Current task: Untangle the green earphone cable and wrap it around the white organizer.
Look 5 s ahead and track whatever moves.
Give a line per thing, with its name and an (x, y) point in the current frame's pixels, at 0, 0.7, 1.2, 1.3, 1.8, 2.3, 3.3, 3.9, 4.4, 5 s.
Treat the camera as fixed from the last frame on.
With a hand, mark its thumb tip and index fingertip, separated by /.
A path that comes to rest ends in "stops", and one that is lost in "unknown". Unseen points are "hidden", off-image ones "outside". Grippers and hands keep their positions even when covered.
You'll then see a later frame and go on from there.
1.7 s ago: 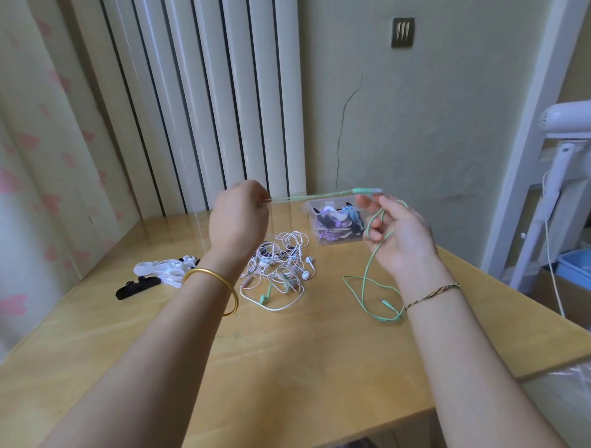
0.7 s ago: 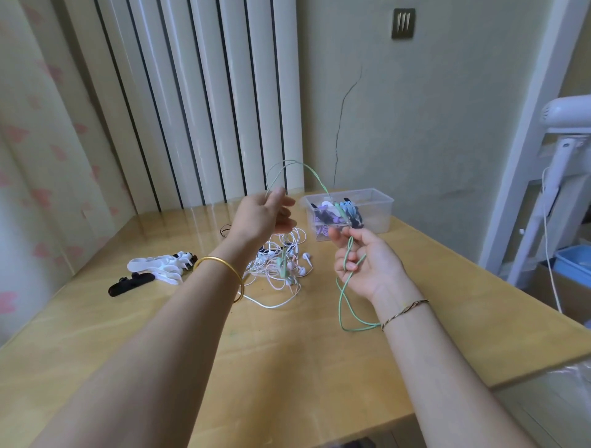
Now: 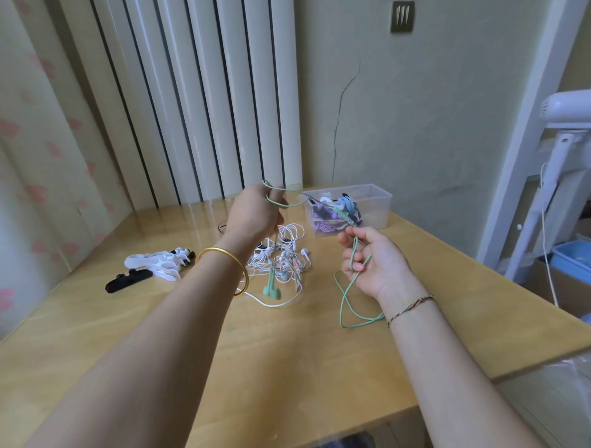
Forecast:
green earphones: (344, 220) (358, 238) (368, 275) (369, 276) (378, 275) (364, 276) (340, 288) (348, 288) (351, 285) (346, 280)
left hand: (279, 184)/(288, 207) (338, 247)/(332, 256) (332, 318)/(365, 326) (335, 297)/(372, 319) (360, 302)/(366, 282) (324, 240)/(325, 248) (299, 213)/(300, 207) (317, 222)/(328, 229) (306, 210)/(318, 204) (302, 210)/(308, 202)
right hand: (347, 233)/(349, 233) (378, 238)/(376, 238) (402, 222)/(401, 224) (404, 217)/(403, 218) (413, 202)/(414, 203) (427, 225)/(419, 230) (336, 213)/(325, 220) (336, 211)/(326, 214) (334, 215)/(323, 215) (315, 221)/(310, 226)

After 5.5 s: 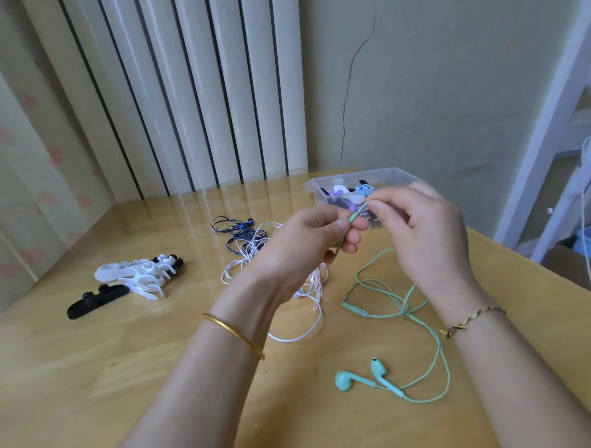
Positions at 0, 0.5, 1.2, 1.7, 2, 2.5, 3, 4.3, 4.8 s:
green earphones: (392, 305) (370, 282) (370, 292) (389, 296) (360, 259) (368, 257) (384, 280) (357, 276) (333, 252)
left hand: (343, 219)/(366, 229) (327, 215)/(338, 225) (308, 185)/(322, 180) (340, 207)/(354, 229) (299, 189)/(313, 195) (337, 200)/(360, 206) (346, 216)/(338, 235) (322, 209)/(326, 226) (292, 188)/(314, 189)
right hand: (376, 198)/(366, 203) (368, 204)/(367, 223) (339, 237)/(338, 255) (361, 217)/(357, 228) (335, 241)/(331, 252) (358, 216)/(355, 236) (360, 220)/(359, 227) (349, 207)/(342, 207) (327, 251)/(322, 264)

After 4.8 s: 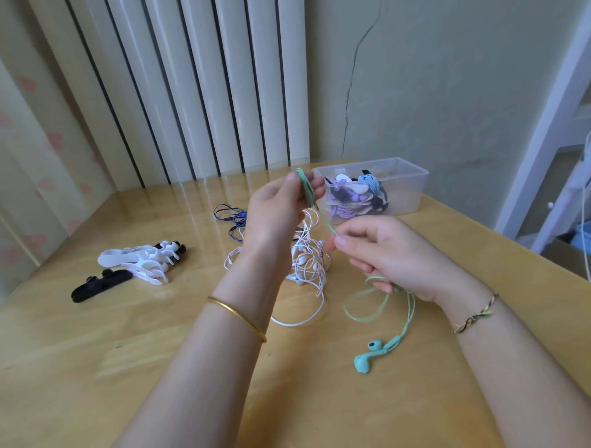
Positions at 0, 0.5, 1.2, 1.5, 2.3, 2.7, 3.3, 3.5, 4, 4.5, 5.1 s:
green earphones: (338, 238) (366, 228) (316, 200) (309, 213) (349, 235) (302, 199) (285, 193) (285, 203) (339, 223) (328, 222) (337, 238)
left hand: (298, 173)/(320, 175) (321, 217)/(337, 191) (286, 181)/(292, 182) (287, 179)/(303, 168) (354, 223)/(360, 243) (288, 183)/(291, 178) (258, 168)/(270, 159) (269, 173)/(284, 168) (338, 195)/(357, 213) (326, 196)/(332, 213) (335, 221)/(359, 242)
right hand: (332, 237)/(326, 250) (355, 230)/(342, 224) (366, 222)/(355, 224) (341, 236)/(329, 247) (358, 208)/(363, 216) (364, 225)/(363, 219) (351, 236)/(355, 257) (337, 254)/(343, 271) (384, 199)/(374, 206) (323, 248)/(327, 250) (347, 216)/(348, 213)

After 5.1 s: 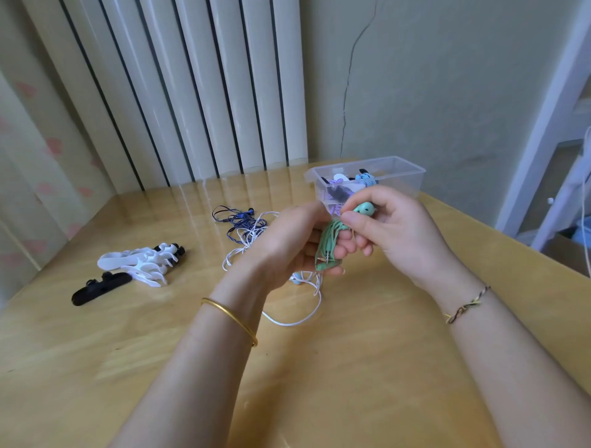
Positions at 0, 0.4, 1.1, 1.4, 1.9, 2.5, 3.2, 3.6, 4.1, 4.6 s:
green earphones: (332, 237) (322, 246) (268, 238) (227, 244) (217, 251) (205, 252) (175, 260) (175, 258) (225, 253) (239, 265)
white cable organizer clip: (122, 258) (122, 258) (122, 258) (122, 258) (122, 258) (122, 258) (127, 258) (132, 239) (192, 261) (204, 318)
left hand: (330, 221)/(354, 241) (322, 229)/(339, 247) (268, 208)/(275, 231) (214, 213)/(231, 234) (199, 213)/(220, 228) (200, 243)/(208, 242) (117, 257)/(135, 250) (116, 237)/(126, 238) (185, 243)/(185, 251) (205, 287)/(216, 291)
right hand: (342, 216)/(343, 213) (332, 233)/(331, 227) (269, 216)/(269, 215) (222, 223)/(219, 220) (209, 231)/(203, 230) (204, 239)/(201, 235) (181, 248)/(176, 245) (184, 245)/(180, 241) (234, 240)/(233, 236) (246, 253)/(246, 248)

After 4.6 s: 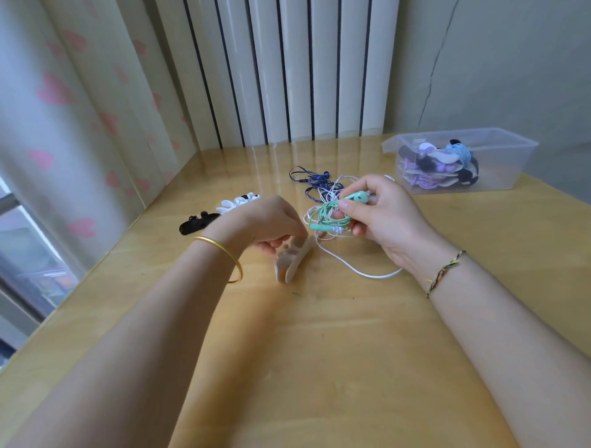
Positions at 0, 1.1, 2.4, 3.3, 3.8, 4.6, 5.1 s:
green earphones: (332, 213) (336, 211) (351, 183) (348, 188) (342, 190) (341, 188) (337, 192)
white cable organizer clip: (292, 259) (306, 265) (326, 211) (332, 222) (341, 203) (342, 194) (336, 198)
left hand: (294, 231)/(303, 237) (316, 276)/(322, 246) (343, 203)/(344, 189) (341, 208)/(343, 192) (331, 206)/(342, 196) (340, 189)/(351, 201) (332, 195)/(343, 179)
right hand: (340, 204)/(343, 198) (342, 200)/(346, 194) (360, 169)/(368, 163) (354, 178)/(358, 172) (351, 183)/(355, 179) (348, 181)/(355, 180) (346, 187)/(341, 173)

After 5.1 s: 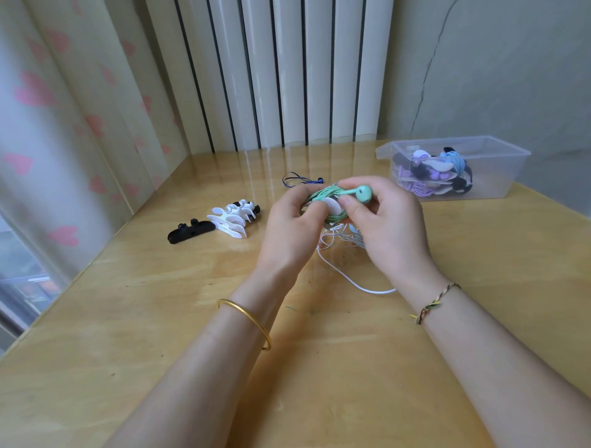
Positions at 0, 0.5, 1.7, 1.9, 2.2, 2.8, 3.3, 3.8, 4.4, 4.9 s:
green earphones: (332, 201) (339, 201) (334, 215) (335, 216) (331, 207) (337, 211) (340, 216) (339, 214) (341, 210) (334, 215)
white cable organizer clip: (331, 208) (337, 211) (333, 217) (334, 219) (331, 213) (337, 223) (340, 228) (337, 227) (335, 221) (330, 219)
left hand: (327, 205)/(338, 188) (337, 205)/(351, 186) (333, 212)/(332, 207) (338, 213)/(332, 207) (322, 206)/(324, 199) (337, 220)/(333, 211) (340, 227)/(341, 215) (334, 226)/(338, 186) (334, 217)/(332, 196) (323, 217)/(323, 199)
right hand: (341, 196)/(336, 182) (349, 203)/(337, 184) (335, 210)/(329, 193) (334, 217)/(330, 194) (331, 229)/(322, 183) (348, 205)/(338, 197) (355, 213)/(337, 205) (358, 210)/(336, 201) (361, 206)/(334, 192) (344, 206)/(323, 197)

